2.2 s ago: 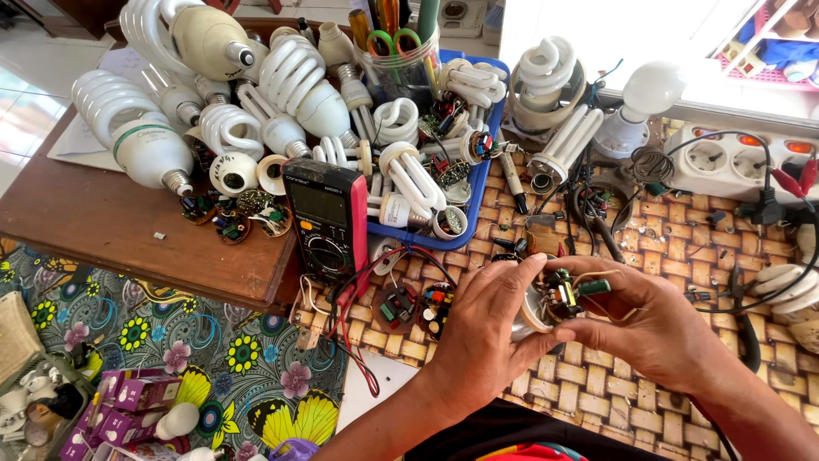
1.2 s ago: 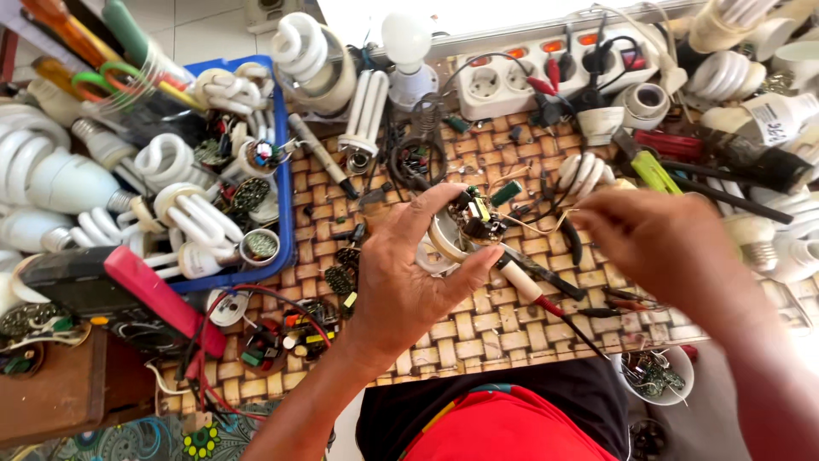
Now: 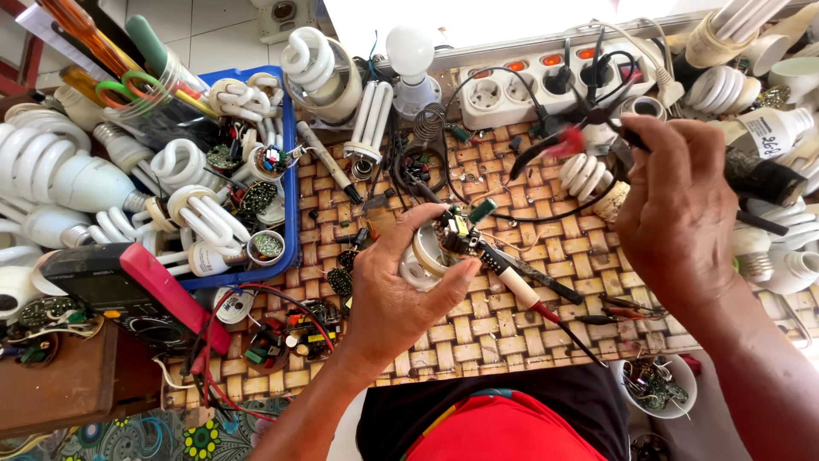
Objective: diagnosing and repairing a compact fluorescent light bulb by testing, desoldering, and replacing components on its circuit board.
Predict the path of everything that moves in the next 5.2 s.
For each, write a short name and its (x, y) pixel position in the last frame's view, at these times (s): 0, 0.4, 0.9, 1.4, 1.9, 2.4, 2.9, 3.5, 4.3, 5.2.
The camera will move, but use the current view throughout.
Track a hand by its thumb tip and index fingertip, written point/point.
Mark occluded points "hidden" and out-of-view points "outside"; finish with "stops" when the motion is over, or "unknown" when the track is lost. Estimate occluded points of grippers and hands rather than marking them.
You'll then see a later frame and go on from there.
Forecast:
opened CFL bulb with exposed circuit board: (439, 243) (429, 259) (442, 293) (426, 301) (415, 302) (431, 310) (440, 325) (429, 306) (426, 293) (428, 295)
black-handled needle-nose pliers: (599, 118) (761, 175) (649, 247) (526, 291) (522, 296) (529, 301) (529, 300) (515, 289) (506, 286) (505, 283)
left hand: (472, 266)/(448, 215) (466, 285)/(432, 224) (474, 302)/(434, 256) (455, 308)/(424, 264) (423, 307)/(422, 273) (446, 309)/(431, 277) (467, 341)/(441, 287) (460, 305)/(421, 269) (450, 290)/(413, 260) (454, 299)/(417, 266)
right hand: (653, 149)/(640, 121) (806, 161)/(792, 169) (656, 258)/(643, 269) (522, 319)/(549, 294) (527, 331)/(537, 297) (531, 325)/(549, 311) (526, 312)/(561, 298) (508, 300)/(549, 304) (499, 296)/(532, 311) (498, 295)/(539, 307)

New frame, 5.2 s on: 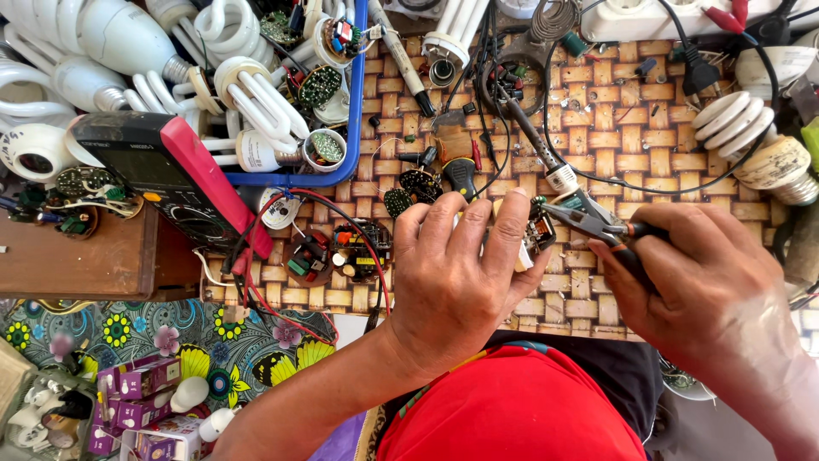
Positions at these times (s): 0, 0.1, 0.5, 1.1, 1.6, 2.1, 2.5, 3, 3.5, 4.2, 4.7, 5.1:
black-handled needle-nose pliers: (613, 234) (612, 240) (615, 230) (633, 239) (620, 261) (627, 271) (626, 274) (622, 273) (624, 275) (616, 256) stops
left hand: (557, 244)/(519, 195) (555, 242)/(519, 191) (549, 239)/(513, 191) (556, 247)/(518, 192) (552, 257)/(529, 202) (552, 267)/(527, 204) (531, 240)/(528, 208) (522, 236)/(528, 209) (547, 263)/(523, 204) (547, 234)/(508, 186) (546, 234)/(512, 187) (543, 230)/(503, 181)
right hand: (598, 247)/(648, 271) (596, 250)/(644, 272) (601, 243)/(651, 268) (621, 253)/(642, 263) (610, 274)/(637, 275) (624, 294)/(649, 282) (620, 295)/(648, 291) (615, 292)/(641, 292) (618, 286)/(667, 290) (604, 262)/(654, 280) (603, 261)/(652, 278) (605, 259)/(659, 282)

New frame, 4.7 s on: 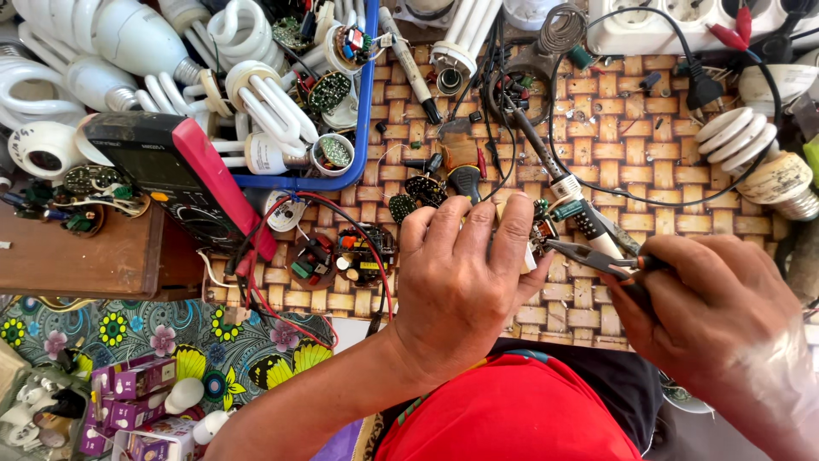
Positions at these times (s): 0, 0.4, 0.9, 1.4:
left hand: (553, 243)/(520, 196) (551, 239)/(512, 190) (545, 232)/(504, 185) (536, 232)/(502, 186)

